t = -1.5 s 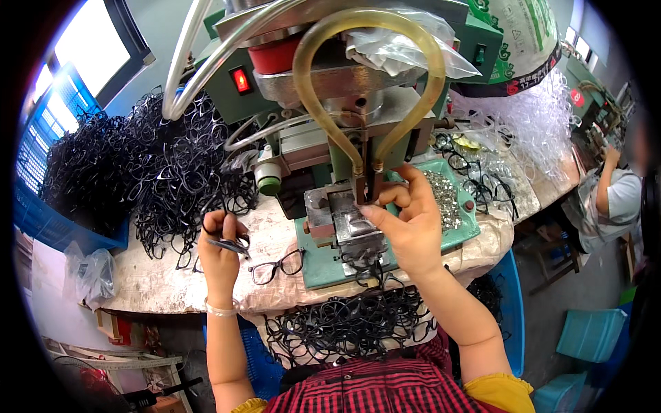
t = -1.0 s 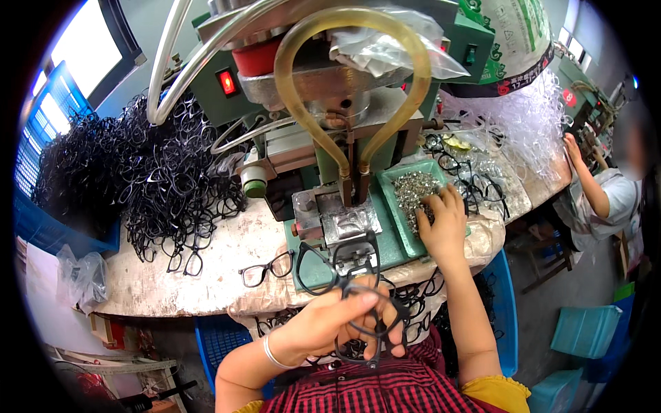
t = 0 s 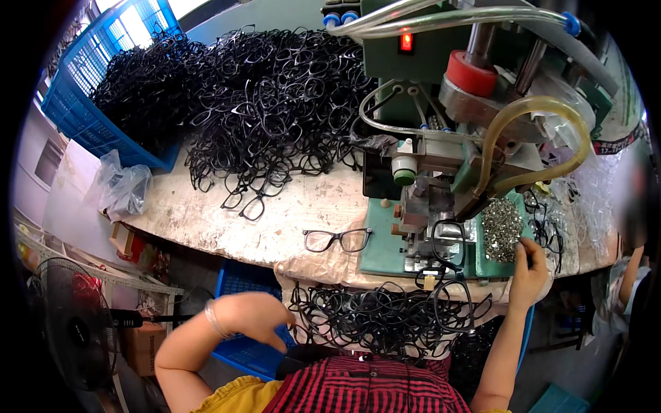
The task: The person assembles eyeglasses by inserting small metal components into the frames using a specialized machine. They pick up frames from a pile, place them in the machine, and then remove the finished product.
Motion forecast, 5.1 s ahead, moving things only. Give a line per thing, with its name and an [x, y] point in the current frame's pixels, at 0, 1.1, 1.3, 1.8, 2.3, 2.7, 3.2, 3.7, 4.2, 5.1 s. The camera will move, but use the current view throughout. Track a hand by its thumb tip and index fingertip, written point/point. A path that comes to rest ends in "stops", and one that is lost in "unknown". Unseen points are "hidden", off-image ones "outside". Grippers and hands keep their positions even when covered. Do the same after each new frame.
black eyeglass frame: [337, 240] [301, 234] [338, 208] [418, 210] [408, 147] [347, 198] [372, 223] [401, 162] [459, 254] [453, 274]
left hand: [290, 344]/[295, 321] [300, 228]/[308, 232] [315, 200]/[330, 196] [394, 223]/[392, 206] [384, 164]/[389, 150] [333, 202]/[343, 189] [345, 215]/[355, 209] [376, 164]/[383, 155] [444, 287]/[463, 279] [361, 272]/[369, 249]
right hand: [520, 246]/[523, 238] [469, 217]/[490, 192] [468, 216]/[492, 186] [455, 215]/[486, 183] [457, 216]/[475, 193] [506, 230]/[510, 224] [509, 217]/[507, 214] [458, 217]/[478, 186] [499, 228]/[503, 218] [468, 203]/[468, 207]

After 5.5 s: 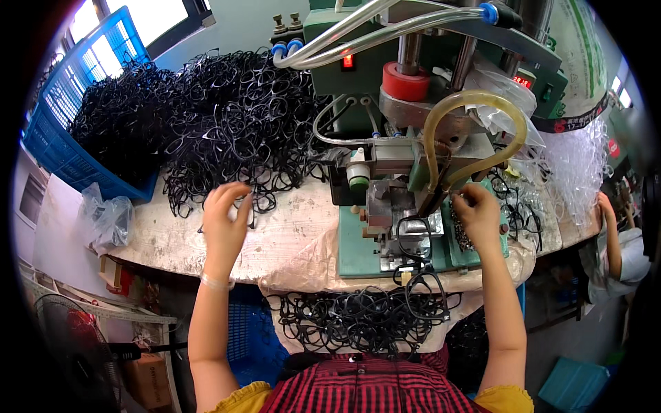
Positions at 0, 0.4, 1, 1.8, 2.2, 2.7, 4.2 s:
black eyeglass frame: [258, 204] [257, 200] [330, 202] [327, 230] [289, 204] [334, 215] [416, 246]
left hand: [249, 199]/[247, 192] [266, 204]/[266, 202] [279, 210]/[290, 201] [271, 248]/[287, 232] [246, 203]/[256, 189] [313, 206]/[321, 187] [408, 278]/[425, 270]
right hand: [452, 200]/[454, 196] [481, 257]/[482, 253] [425, 217]/[427, 207] [470, 219]/[477, 214] [487, 215]/[484, 208] [421, 209]/[440, 179] [476, 212]/[477, 210]

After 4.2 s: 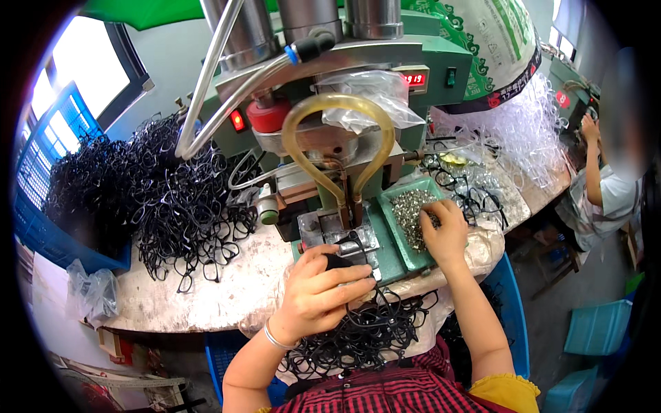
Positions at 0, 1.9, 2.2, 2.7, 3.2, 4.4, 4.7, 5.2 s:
black eyeglass frame: [356, 263] [357, 287] hidden hidden hidden hidden hidden hidden
black eyeglass frame: hidden [200, 252] [366, 292] [393, 274] [403, 274] hidden hidden hidden
black eyeglass frame: hidden hidden [213, 271] [213, 271] [213, 271] [244, 228] [344, 272] [364, 283]
left hand: [360, 292]/[370, 282] [215, 237]/[211, 235] [341, 295]/[346, 287] [381, 315]/[363, 276] [246, 341]/[240, 331] [243, 238]/[248, 228] [340, 289]/[348, 282] [358, 302]/[364, 285]
right hand: [424, 213]/[426, 210] [358, 233]/[373, 195] [393, 232]/[394, 208] [432, 214]/[433, 207] [420, 215]/[420, 206] [357, 231]/[372, 193] [393, 231]/[395, 207] [437, 217]/[441, 213]

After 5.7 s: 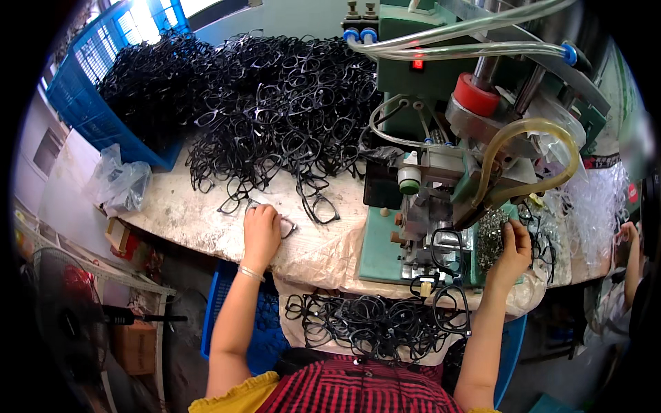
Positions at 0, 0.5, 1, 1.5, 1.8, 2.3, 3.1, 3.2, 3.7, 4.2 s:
black eyeglass frame: [271, 217] [287, 226] [283, 200] [444, 268] [440, 274] [445, 283] [445, 283] [445, 283] hidden hidden
black eyeglass frame: hidden hidden hidden hidden hidden hidden [306, 222] [311, 218] [300, 219] [432, 270]
left hand: [277, 217]/[276, 214] [279, 229]/[290, 222] [286, 204]/[292, 202] [436, 293]/[457, 287] [435, 293]/[458, 284] [266, 217]/[270, 206] [305, 207]/[292, 212] [311, 212]/[294, 217] [293, 208]/[295, 213] [437, 293]/[456, 288]
right hand: [510, 228]/[512, 222] [511, 278]/[516, 271] [465, 228]/[488, 202] [491, 244]/[498, 230] [482, 245]/[487, 239] [519, 245]/[521, 240] [486, 244]/[493, 231] [475, 230]/[491, 210] [462, 233]/[488, 199] [497, 249]/[502, 243]

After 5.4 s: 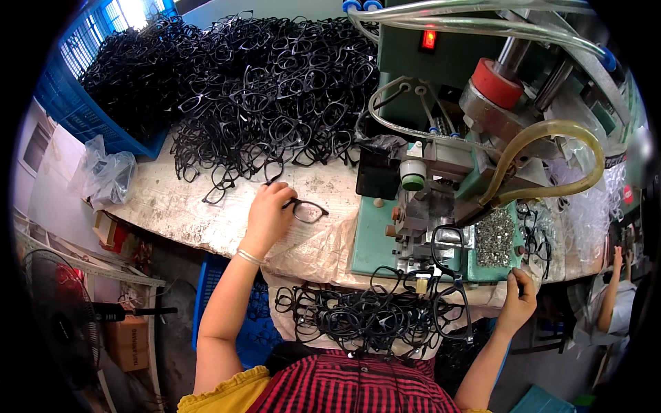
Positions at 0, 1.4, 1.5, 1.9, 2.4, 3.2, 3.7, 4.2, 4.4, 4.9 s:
black eyeglass frame: [296, 206] [434, 278] [430, 275] [443, 278] [443, 278] hidden hidden hidden hidden hidden
black eyeglass frame: hidden [282, 186] [282, 186] [282, 186] [284, 195] [421, 161] [456, 269] [451, 281] stops
left hand: [292, 201]/[294, 194] [455, 264]/[459, 281] [447, 265]/[453, 282] [265, 218]/[268, 219] [290, 196]/[284, 197] [388, 183]/[397, 179] [437, 291]/[457, 287] [295, 247]/[291, 236] [257, 144]/[250, 139] [295, 177]/[294, 175]
right hand: [510, 276]/[513, 269] [488, 219]/[491, 215] [480, 205]/[483, 204] [516, 237]/[516, 230] [508, 264]/[511, 257] [462, 226]/[483, 195] [493, 240]/[499, 233] [524, 245]/[524, 241] [509, 218]/[510, 211] [510, 271]/[515, 264]

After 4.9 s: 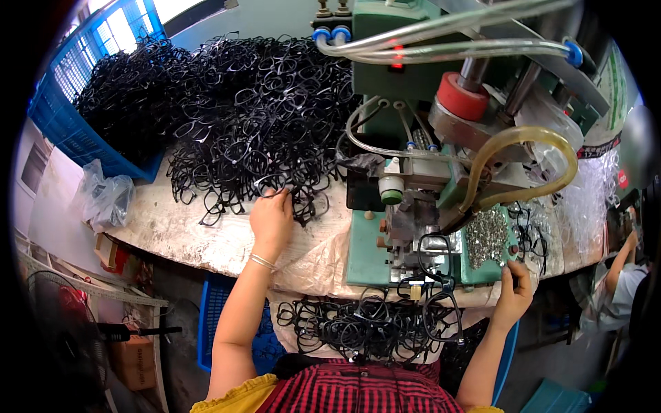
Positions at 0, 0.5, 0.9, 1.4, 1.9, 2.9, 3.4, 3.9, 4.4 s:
black eyeglass frame: [284, 201] [301, 213] [406, 228] [438, 278] [438, 283] [438, 283] hidden hidden hidden
black eyeglass frame: hidden hidden hidden hidden hidden [298, 213] [378, 191] [438, 275] [439, 278]
left hand: [287, 195]/[287, 193] [289, 205]/[293, 204] [410, 257]/[418, 253] [429, 295]/[445, 287] [290, 207]/[283, 194] [301, 203]/[307, 207] [397, 169]/[373, 192] [445, 332]/[445, 323] [453, 326]/[455, 316]
right hand: [505, 270]/[509, 263] [449, 228]/[470, 202] [457, 245]/[470, 209] [474, 234]/[478, 229] [505, 231]/[507, 225] [453, 225]/[474, 198] [444, 227]/[470, 192] [487, 245]/[495, 237] [516, 225]/[516, 221]

